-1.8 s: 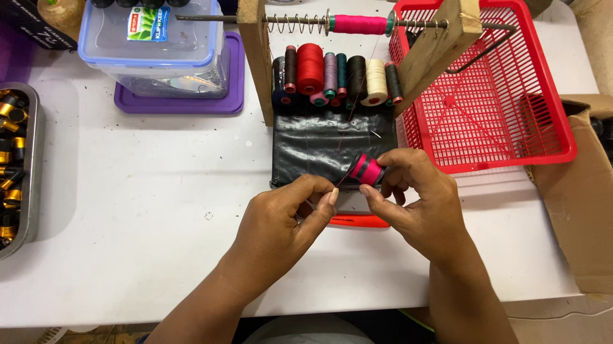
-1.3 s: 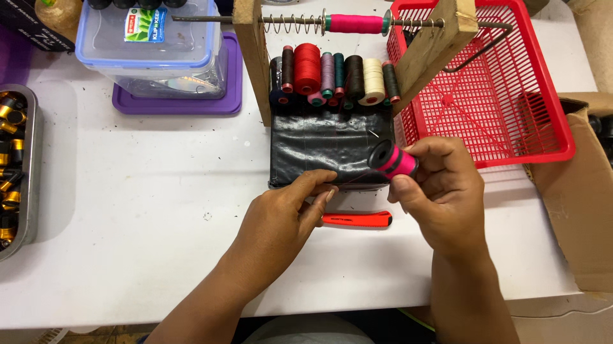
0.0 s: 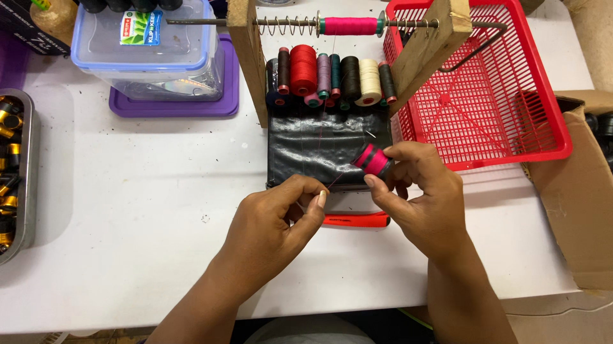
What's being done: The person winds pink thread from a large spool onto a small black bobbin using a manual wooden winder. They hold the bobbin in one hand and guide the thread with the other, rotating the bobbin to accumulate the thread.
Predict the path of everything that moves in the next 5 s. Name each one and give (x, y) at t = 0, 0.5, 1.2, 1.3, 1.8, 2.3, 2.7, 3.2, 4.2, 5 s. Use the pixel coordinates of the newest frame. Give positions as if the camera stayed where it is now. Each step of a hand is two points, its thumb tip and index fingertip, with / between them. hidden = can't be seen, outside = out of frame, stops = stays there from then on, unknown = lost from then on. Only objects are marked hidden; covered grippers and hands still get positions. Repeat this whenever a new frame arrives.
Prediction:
small black bobbin with pink thread: (374, 161) (382, 181) (349, 184) (353, 179) (367, 162) (381, 167) (361, 243) (359, 171) (392, 165) (359, 170)
left hand: (321, 201)/(322, 206) (319, 194)/(327, 176) (310, 190)/(314, 185) (313, 193)/(317, 189) (323, 196)/(325, 196) (326, 196)/(330, 176) (308, 183)/(311, 161) (315, 195)/(319, 190) (318, 195)/(323, 171) (315, 194)/(314, 198)
right hand: (369, 181)/(389, 156) (394, 197)/(395, 169) (350, 203)/(356, 177) (351, 198)/(361, 172) (363, 183)/(383, 159) (387, 186)/(398, 162) (377, 253)/(365, 228) (356, 191)/(370, 167) (408, 178)/(410, 160) (357, 190)/(369, 165)

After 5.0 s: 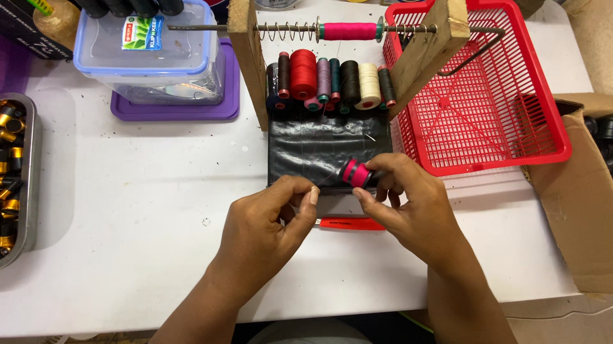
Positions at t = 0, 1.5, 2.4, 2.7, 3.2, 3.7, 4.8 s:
small black bobbin with pink thread: (358, 174) (351, 187) (381, 155) (382, 156) (390, 156) (382, 211) (381, 160)
left hand: (314, 198)/(313, 202) (303, 191)/(307, 187) (330, 206)/(331, 198) (332, 209)/(334, 187) (330, 208)/(332, 183) (315, 198)/(324, 176) (319, 202)/(321, 193)
right hand: (356, 193)/(368, 169) (353, 206)/(358, 181) (384, 172)/(388, 153) (380, 179)/(397, 148) (391, 176)/(407, 150) (406, 222)/(382, 197) (377, 180)/(398, 154)

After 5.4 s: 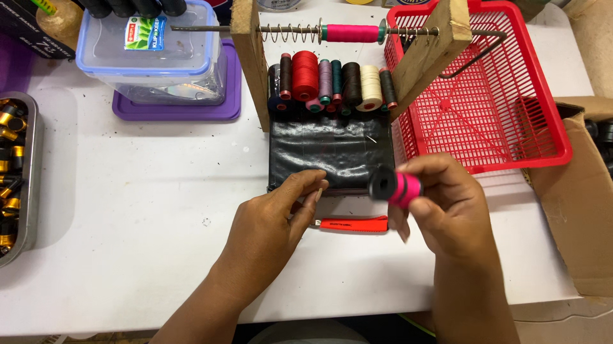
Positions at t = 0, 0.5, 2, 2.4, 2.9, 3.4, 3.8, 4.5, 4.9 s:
small black bobbin with pink thread: (396, 186) (344, 199) (359, 185) (353, 196) (348, 191) (350, 195) stops
left hand: (315, 199)/(322, 176) (303, 196)/(311, 182) (342, 218)/(337, 172) (342, 218)/(343, 169) (337, 206)/(339, 176) (344, 208)/(347, 182) (343, 209)/(345, 186) stops
right hand: (416, 203)/(405, 176) (347, 220)/(350, 195) (371, 195)/(368, 177) (368, 201)/(361, 188) (348, 223)/(364, 167) (342, 206)/(347, 184) (343, 209)/(350, 184) (349, 211)/(354, 181) (344, 213)/(349, 186)

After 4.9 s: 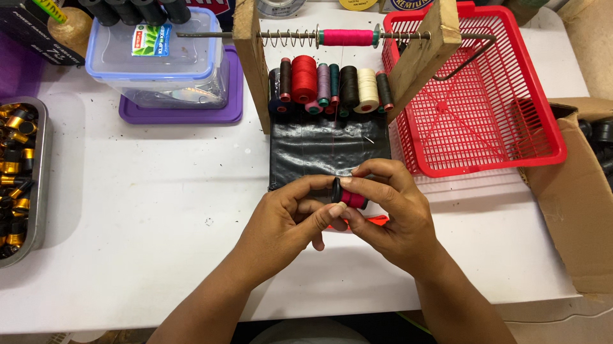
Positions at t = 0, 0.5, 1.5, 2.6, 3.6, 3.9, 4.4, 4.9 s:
small black bobbin with pink thread: (350, 194) (350, 191) (348, 193) (357, 192) (362, 183) (362, 182) (364, 175) (366, 169)
left hand: (340, 208)/(346, 185) (339, 202)/(344, 186) (337, 199)/(343, 195) (337, 209)/(346, 172) (338, 198)/(344, 191) (343, 203)/(346, 189) (343, 203)/(345, 182) (342, 204)/(345, 171)
right hand: (342, 210)/(346, 183) (348, 203)/(346, 181) (350, 205)/(343, 184) (360, 207)/(359, 176) (367, 198)/(363, 163) (363, 196)/(360, 166) (370, 191)/(374, 158) (375, 183)/(371, 150)

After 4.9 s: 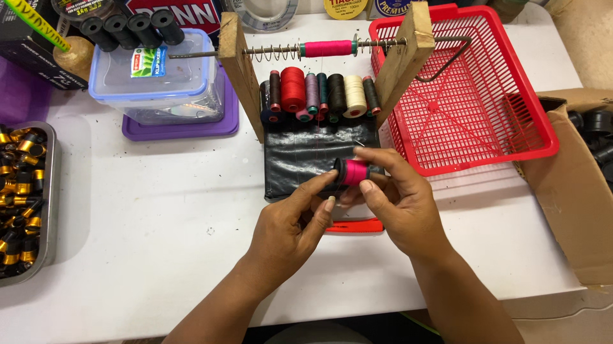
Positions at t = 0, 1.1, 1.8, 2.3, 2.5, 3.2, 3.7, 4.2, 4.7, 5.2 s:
left hand: (331, 207)/(333, 175) (336, 212)/(340, 173) (338, 212)/(341, 171) (342, 215)/(345, 170) (339, 214)/(341, 169) (341, 213)/(344, 165) (340, 217)/(342, 169) stops
right hand: (362, 185)/(356, 154) (371, 173)/(356, 162) (365, 178)/(358, 155) (354, 182)/(356, 158) (360, 181)/(357, 156) (357, 186)/(356, 157) (372, 166)/(357, 157) (353, 185)/(355, 159) (367, 168)/(356, 157) (357, 183)/(355, 156)

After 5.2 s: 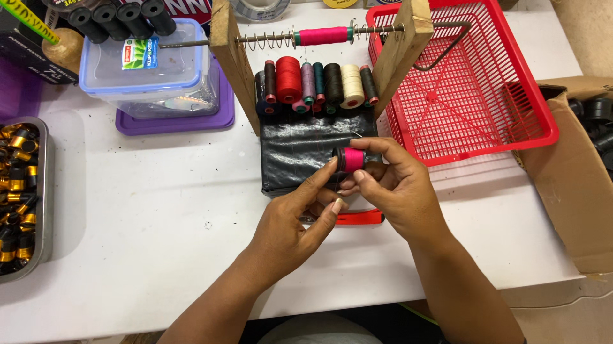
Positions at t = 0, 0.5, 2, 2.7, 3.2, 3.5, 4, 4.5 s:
small black bobbin with pink thread: (352, 160) (352, 160) (359, 150) (370, 163) (347, 178) (364, 152) (372, 166) (339, 191)
left hand: (334, 207)/(337, 159) (333, 202)/(334, 156) (307, 198)/(311, 195) (308, 190)/(307, 155) (293, 191)/(294, 184) (310, 200)/(312, 197) (309, 199)/(311, 161) (283, 185)/(285, 171)
right hand: (355, 174)/(352, 147) (360, 162)/(356, 145) (360, 170)/(371, 147) (384, 177)/(384, 152) (353, 195)/(350, 173) (364, 171)/(376, 146) (384, 184)/(391, 156) (344, 209)/(342, 186)

